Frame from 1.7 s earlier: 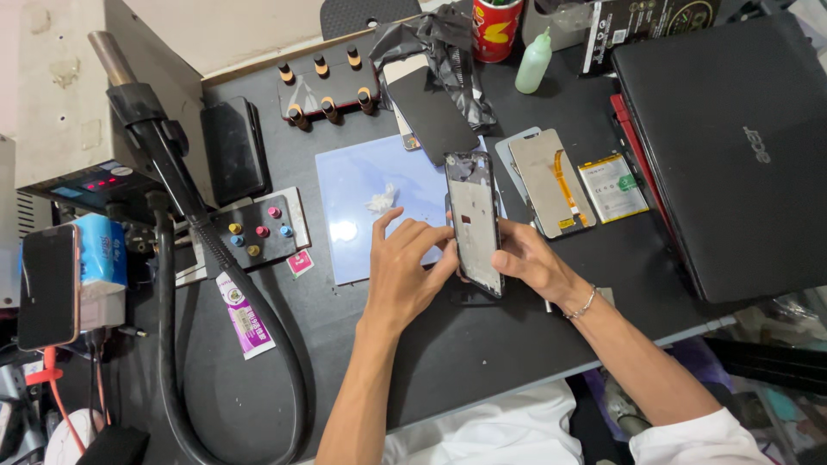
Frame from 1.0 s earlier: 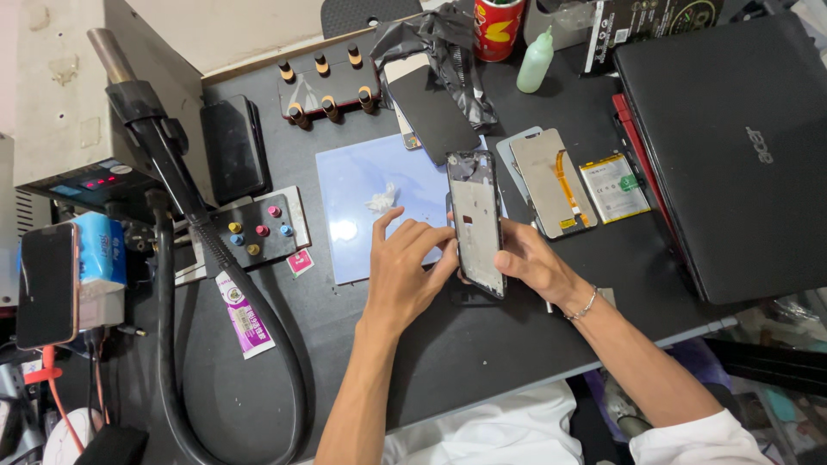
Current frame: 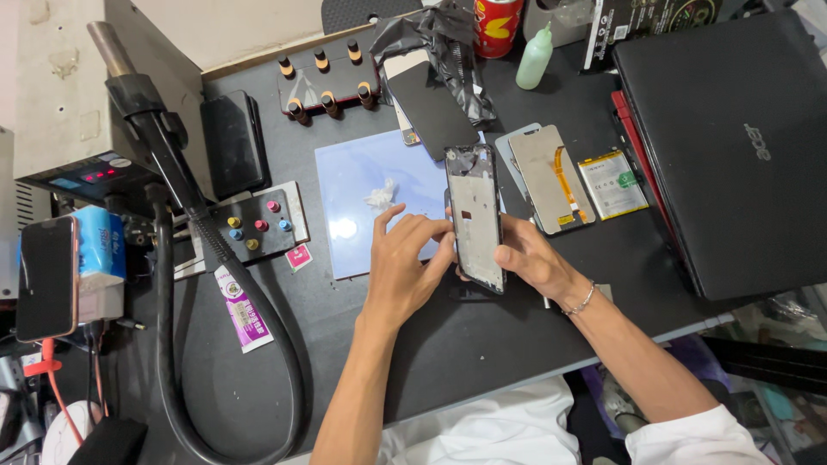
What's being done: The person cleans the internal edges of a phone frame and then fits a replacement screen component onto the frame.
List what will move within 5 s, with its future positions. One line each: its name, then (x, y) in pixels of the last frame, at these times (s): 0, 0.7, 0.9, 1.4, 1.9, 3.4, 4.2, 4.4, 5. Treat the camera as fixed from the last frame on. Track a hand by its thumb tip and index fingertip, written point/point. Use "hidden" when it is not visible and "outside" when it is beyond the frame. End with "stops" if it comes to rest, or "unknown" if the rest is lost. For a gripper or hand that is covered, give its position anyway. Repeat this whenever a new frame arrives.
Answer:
right hand: (502, 254)/(459, 222) (492, 257)/(458, 219) (494, 251)/(455, 218) (493, 254)/(459, 233) (492, 252)/(458, 229) (493, 252)/(457, 230) (495, 252)/(456, 227) (493, 250)/(458, 229) (476, 267)/(460, 215)

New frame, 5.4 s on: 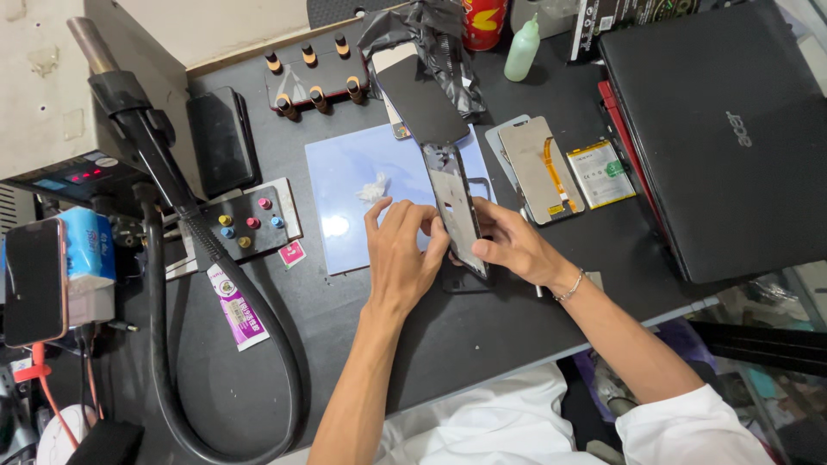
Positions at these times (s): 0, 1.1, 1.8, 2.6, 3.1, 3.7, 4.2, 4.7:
right hand: (474, 250)/(449, 207) (495, 223)/(458, 208) (492, 233)/(453, 215) (491, 232)/(455, 210) (493, 233)/(454, 214) (493, 233)/(453, 213) (486, 237)/(450, 211) (483, 241)/(449, 211)

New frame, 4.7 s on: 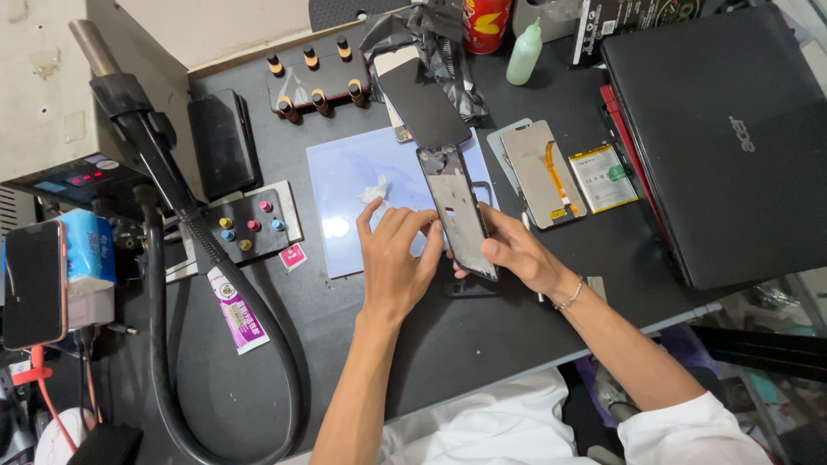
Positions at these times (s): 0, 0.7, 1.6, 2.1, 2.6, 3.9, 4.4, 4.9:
right hand: (485, 246)/(451, 215) (485, 249)/(452, 212) (484, 249)/(451, 213) (484, 253)/(451, 213) (487, 249)/(451, 217) (484, 253)/(449, 214) (480, 254)/(448, 219) (473, 260)/(445, 216)

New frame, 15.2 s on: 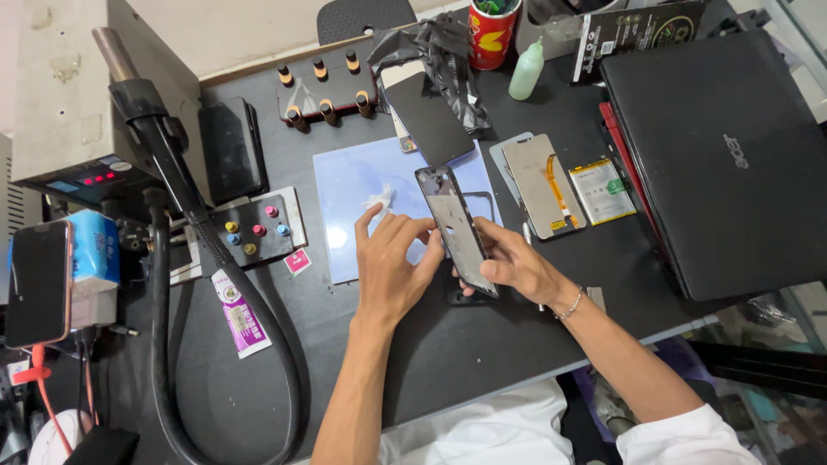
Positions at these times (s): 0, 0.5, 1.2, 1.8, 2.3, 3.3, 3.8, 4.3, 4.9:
phone frame with silver metal plate: (455, 231) (498, 186) (483, 205) (465, 224) (460, 231) stops
left hand: (436, 233)/(434, 230) (431, 250)/(422, 247) (445, 220)/(444, 210) (440, 224)/(439, 216) (438, 231)/(433, 225) stops
right hand: (486, 270)/(451, 236) (529, 221)/(490, 192) (516, 241)/(476, 210) (485, 264)/(458, 216) (481, 270)/(451, 232) (484, 271)/(450, 236) (491, 267)/(453, 225) stops

